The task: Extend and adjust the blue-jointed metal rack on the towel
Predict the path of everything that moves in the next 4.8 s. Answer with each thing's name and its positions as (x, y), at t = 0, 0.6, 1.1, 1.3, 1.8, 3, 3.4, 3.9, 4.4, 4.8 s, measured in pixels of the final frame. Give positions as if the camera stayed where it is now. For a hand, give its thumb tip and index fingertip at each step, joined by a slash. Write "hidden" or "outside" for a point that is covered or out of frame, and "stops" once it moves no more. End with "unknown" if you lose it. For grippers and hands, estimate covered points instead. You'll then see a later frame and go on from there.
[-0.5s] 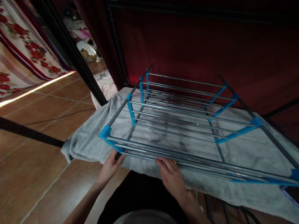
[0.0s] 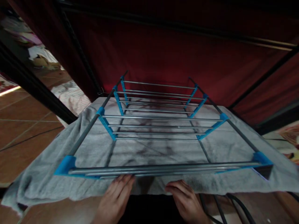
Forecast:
metal rack with blue plastic joints: (159, 128) (159, 128) (163, 119) (163, 120) (163, 120) (163, 119) (162, 121) (159, 124) stops
left hand: (126, 191)/(134, 181) (160, 144)/(162, 139) (165, 140)/(166, 138) (163, 138)/(164, 137) (163, 138)/(165, 137) (162, 139)/(165, 138) (165, 141)/(167, 138) (164, 142)/(167, 140) unknown
right hand: (176, 194)/(164, 191) (232, 174)/(227, 172) (203, 141)/(201, 140) (200, 140)/(200, 139) (200, 137)/(199, 137) (199, 139)/(197, 135) (199, 140)/(197, 136) (199, 142)/(198, 141) stops

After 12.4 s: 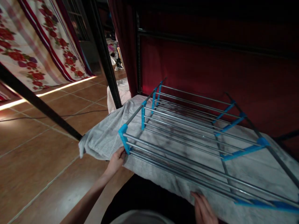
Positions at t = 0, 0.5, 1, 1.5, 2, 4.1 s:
right hand: (196, 205)/(190, 194) (165, 179)/(157, 168) (165, 168)/(159, 160) (165, 168)/(160, 160) (163, 167)/(159, 160) (166, 174)/(164, 165)

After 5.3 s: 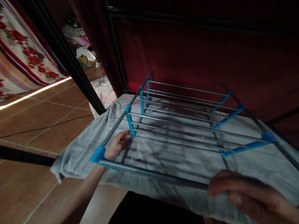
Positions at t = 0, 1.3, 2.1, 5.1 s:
metal rack with blue plastic joints: hidden (174, 130) (173, 130) (178, 122)
left hand: (128, 140)/(128, 134) (135, 136)/(135, 137) (137, 137)/(137, 135) unknown

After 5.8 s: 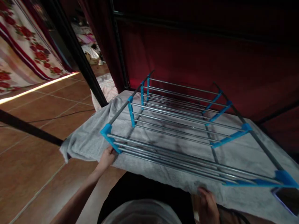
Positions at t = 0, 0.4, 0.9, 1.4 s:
left hand: (117, 150)/(118, 151) (120, 156)/(121, 155) (123, 155)/(123, 154) (123, 154)/(122, 153)

